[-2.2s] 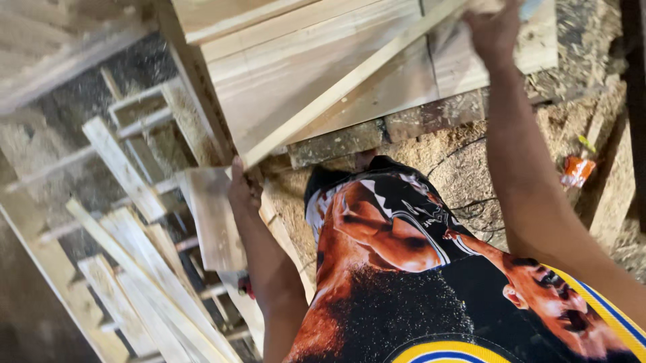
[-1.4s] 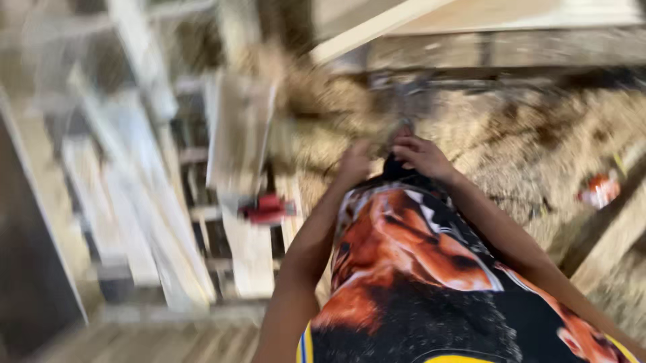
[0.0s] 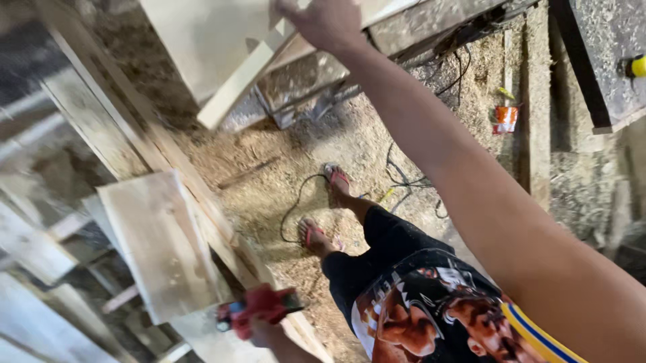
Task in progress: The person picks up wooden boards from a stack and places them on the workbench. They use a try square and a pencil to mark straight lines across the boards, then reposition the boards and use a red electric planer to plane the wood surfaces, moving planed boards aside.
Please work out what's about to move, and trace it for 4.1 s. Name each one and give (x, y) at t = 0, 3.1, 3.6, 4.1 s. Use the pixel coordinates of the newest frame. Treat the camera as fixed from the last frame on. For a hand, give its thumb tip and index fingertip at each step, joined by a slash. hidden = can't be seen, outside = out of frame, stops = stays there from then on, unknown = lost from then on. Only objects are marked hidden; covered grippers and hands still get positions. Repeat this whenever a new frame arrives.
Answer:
red electric planer: (258, 308) (272, 31) outside outside
left hand: (256, 298)/(248, 298) (243, 119)/(240, 89) (276, 64)/(276, 28) outside

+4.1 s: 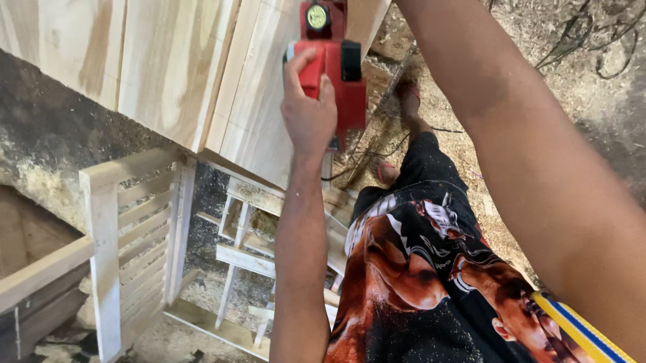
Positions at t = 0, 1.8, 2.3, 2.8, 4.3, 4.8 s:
long narrow wooden strip: hidden (317, 97) (319, 71) (334, 91) (314, 4) (314, 4)
red electric planer: (326, 71) outside outside outside (491, 250) (433, 265)
left hand: (324, 76)/(309, 52) outside unknown
right hand: (364, 1)/(380, 0) (316, 181)/(328, 184) (317, 190)/(329, 193) (338, 172)/(338, 173) (346, 91)/(347, 82) (438, 115)/(440, 101)

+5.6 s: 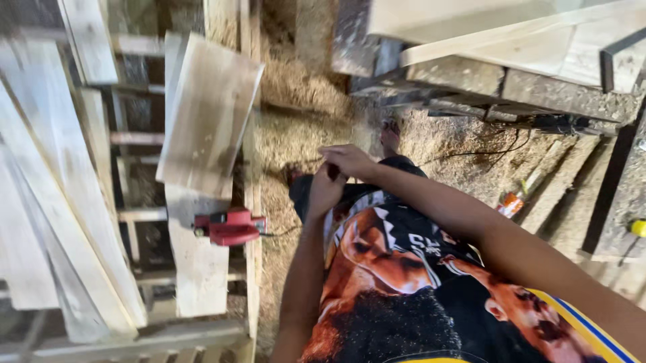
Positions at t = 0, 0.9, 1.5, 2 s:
long narrow wooden strip: (530, 27) (594, 19) (578, 20) outside
left hand: (346, 171)/(342, 159) (374, 72)/(369, 71) (360, 93)/(360, 88) (421, 114)/(422, 111)
right hand: (324, 154)/(319, 149) (539, 35)/(541, 36) (548, 30)/(546, 23) (496, 10)/(495, 17)

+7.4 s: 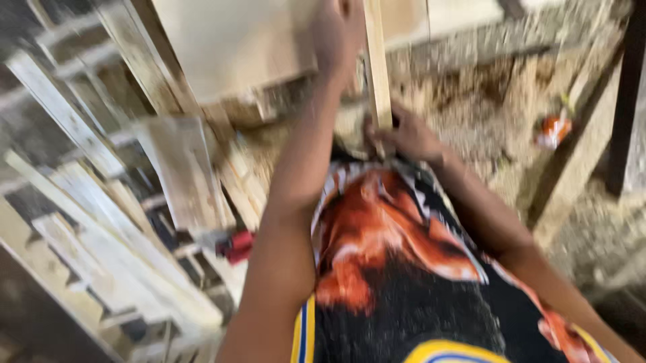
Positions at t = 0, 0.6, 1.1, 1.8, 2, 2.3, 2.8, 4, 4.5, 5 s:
long narrow wooden strip: (376, 50) (376, 50) (380, 59) (377, 61) (375, 51) (379, 53) (380, 41) outside outside outside
short pencil: hidden hidden (374, 110) hidden hidden hidden (348, 117) hidden hidden hidden
left hand: outside outside (375, 106)/(370, 102) (377, 103)/(372, 101) (375, 104)/(371, 101) (376, 91)/(373, 90) (353, 118)/(344, 113) (257, 100)/(254, 99) (153, 42)/(156, 44) (132, 58)/(133, 61)
right hand: (371, 132)/(371, 113) (374, 137)/(375, 116) (381, 144)/(376, 104) (382, 133)/(383, 95) (379, 133)/(379, 91) (383, 136)/(385, 85) (388, 106)/(378, 101) outside outside outside

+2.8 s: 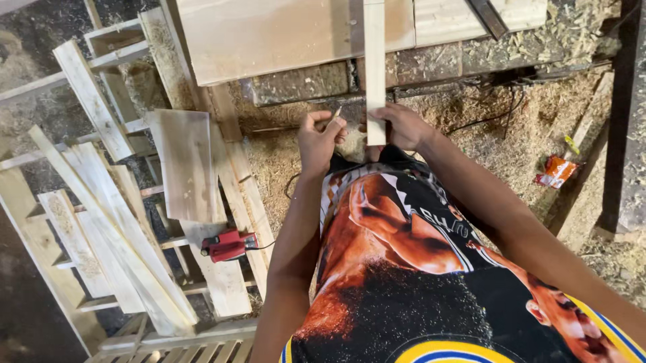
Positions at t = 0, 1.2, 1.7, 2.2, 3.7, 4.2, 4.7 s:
long narrow wooden strip: (374, 55) outside outside outside outside outside outside
left hand: (338, 118)/(331, 113) (251, 91)/(249, 91) (168, 30)/(171, 34) (148, 44)/(149, 47) outside outside outside
right hand: (375, 112)/(367, 109) outside outside outside outside outside outside

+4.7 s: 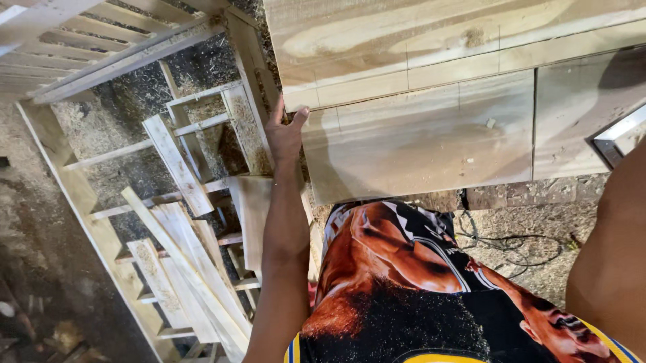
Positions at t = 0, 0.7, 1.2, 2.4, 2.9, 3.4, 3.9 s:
long narrow wooden strip: (464, 69) (470, 69) (470, 69) (476, 65) (473, 66) (467, 113) (436, 134)
left hand: (308, 108)/(284, 91) (310, 111)/(285, 94) (310, 110)/(289, 94) (300, 98)/(290, 89) (302, 96)/(293, 90) (356, 156)/(330, 139) (414, 159)/(402, 132)

